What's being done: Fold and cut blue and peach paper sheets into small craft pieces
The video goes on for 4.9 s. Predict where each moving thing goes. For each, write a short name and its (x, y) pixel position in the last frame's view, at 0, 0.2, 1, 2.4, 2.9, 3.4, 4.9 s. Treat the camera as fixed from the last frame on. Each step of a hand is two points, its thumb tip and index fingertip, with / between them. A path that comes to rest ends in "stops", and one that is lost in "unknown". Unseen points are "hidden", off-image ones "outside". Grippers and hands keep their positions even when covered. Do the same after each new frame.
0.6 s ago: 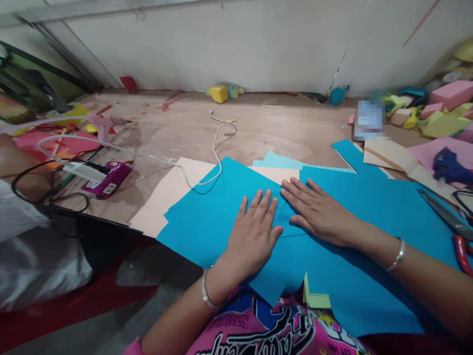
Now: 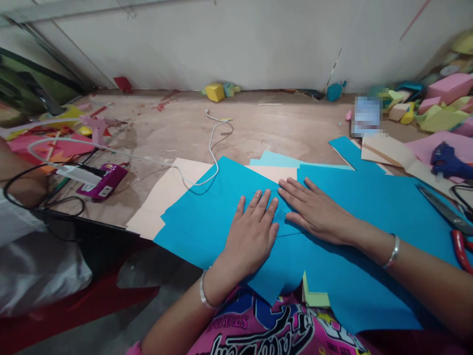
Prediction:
small folded blue paper: (282, 214) (282, 214) (283, 207) (289, 207) (293, 209) stops
left hand: (277, 224)/(279, 200) (279, 225)/(280, 201) (279, 225)/(276, 201) (277, 223)/(274, 229) (281, 222)/(281, 222) (283, 221)/(280, 223) (281, 214)/(278, 218)
right hand: (284, 217)/(276, 191) (282, 218)/(276, 191) (289, 231)/(289, 227) (312, 222)/(306, 221) (311, 221)/(309, 221) (311, 215)/(312, 219) (311, 212)/(319, 219)

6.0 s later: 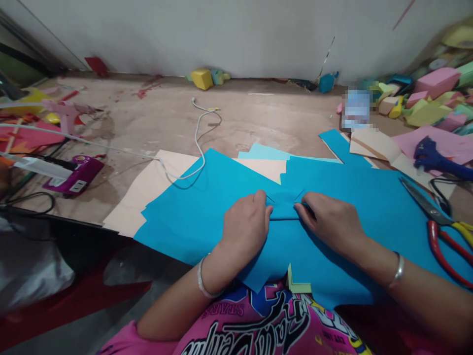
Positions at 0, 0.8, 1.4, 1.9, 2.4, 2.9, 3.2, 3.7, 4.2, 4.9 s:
small folded blue paper: (284, 206) (284, 204) (286, 207) (286, 212) (288, 214) (289, 202) (297, 142) (276, 155) (283, 173) (287, 169)
left hand: (270, 208)/(263, 207) (272, 207)/(269, 189) (271, 206)/(266, 205) (273, 204)/(268, 211) (269, 215)/(266, 215) (275, 207)/(271, 203) (299, 132)/(287, 145) (289, 167)/(288, 166) (289, 181)/(295, 180) (289, 185)/(292, 185)
right hand: (297, 205)/(308, 211) (294, 203)/(294, 183) (300, 198)/(301, 197) (307, 204)/(300, 205) (307, 219)/(299, 212) (310, 207)/(301, 204) (321, 154)/(316, 161) (302, 171)/(292, 163) (301, 176)/(290, 178) (306, 163)/(300, 165)

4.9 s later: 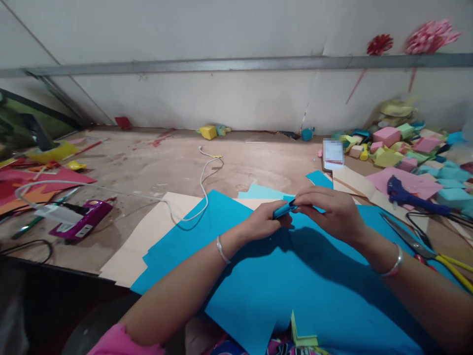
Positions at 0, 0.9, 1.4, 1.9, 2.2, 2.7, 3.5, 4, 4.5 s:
small folded blue paper: (283, 209) (290, 208) (293, 206) (295, 205) (296, 202) (298, 209) (293, 212) stops
left hand: (287, 223)/(290, 223) (299, 225)/(306, 223) (302, 219)/(304, 224) (299, 211)/(303, 228) (297, 210)/(300, 224) (300, 218)/(301, 223) (295, 212)/(293, 213) (294, 213)/(293, 214) (291, 206)/(288, 214)
right hand: (298, 206)/(293, 208) (301, 201)/(304, 207) (303, 197)/(308, 204) (303, 193)/(307, 200) (305, 196)/(309, 203) (307, 202)/(316, 213) (301, 211)/(310, 221) (298, 212)/(295, 214) (294, 203)/(292, 210)

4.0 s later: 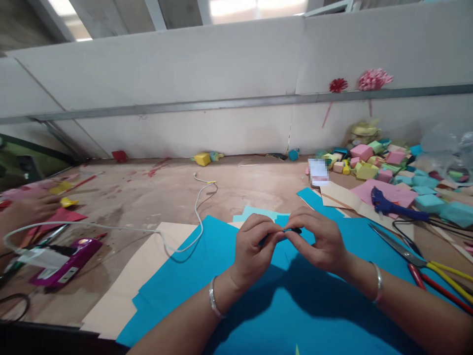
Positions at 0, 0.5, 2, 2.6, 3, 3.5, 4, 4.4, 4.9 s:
small folded blue paper: (285, 232) (284, 233) (265, 218) (271, 226) (277, 226) (278, 220) (278, 214) stops
left hand: (286, 234)/(286, 235) (284, 227)/(282, 235) (277, 224)/(279, 219) (284, 232)/(284, 224) (286, 238)/(286, 214) (278, 226)/(282, 215) (270, 219)/(267, 201) (265, 221)/(263, 220) (262, 218)/(265, 219)
right hand: (290, 232)/(287, 235) (286, 223)/(286, 231) (288, 230)/(277, 227) (287, 229)/(277, 231) (289, 226)/(278, 220) (287, 225)/(280, 226) (288, 223)/(280, 223) (291, 220)/(282, 220) (297, 215)/(287, 216)

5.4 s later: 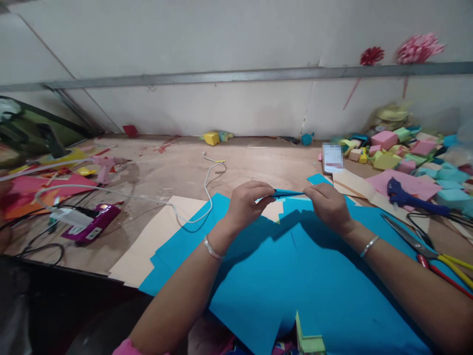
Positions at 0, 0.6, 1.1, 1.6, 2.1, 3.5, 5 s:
small folded blue paper: (288, 193) (288, 199) (289, 196) (292, 196) (292, 197) (293, 200) (285, 223)
left hand: (276, 197)/(278, 195) (280, 200)/(274, 189) (279, 199)/(275, 187) (280, 201)/(276, 184) (283, 203)/(277, 203) (279, 203)/(276, 206) (272, 223)/(280, 218)
right hand: (310, 196)/(299, 195) (307, 203)/(298, 205) (310, 198)/(306, 203) (308, 195)/(302, 197) (307, 197)/(302, 201) (313, 196)/(309, 200) (299, 215)/(301, 221)

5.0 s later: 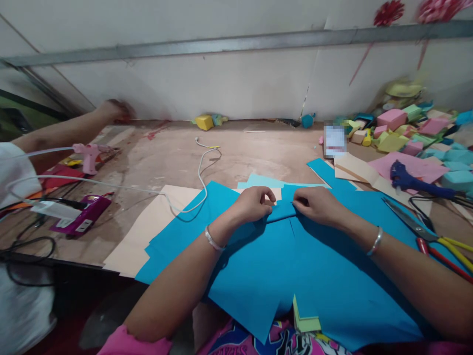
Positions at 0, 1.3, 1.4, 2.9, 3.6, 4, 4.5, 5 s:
left hand: (268, 211)/(276, 206) (263, 228)/(264, 228) (264, 227)/(264, 228) (279, 233)/(278, 232) (263, 234)/(273, 222) (262, 236)/(273, 222) (261, 231)/(276, 217) (262, 189)/(267, 182)
right hand: (297, 202)/(299, 208) (296, 202)/(297, 205) (295, 201)/(290, 198) (305, 215)/(304, 220) (306, 227)/(298, 224) (315, 222)/(315, 232) (292, 211)/(285, 208) (292, 215)/(289, 209)

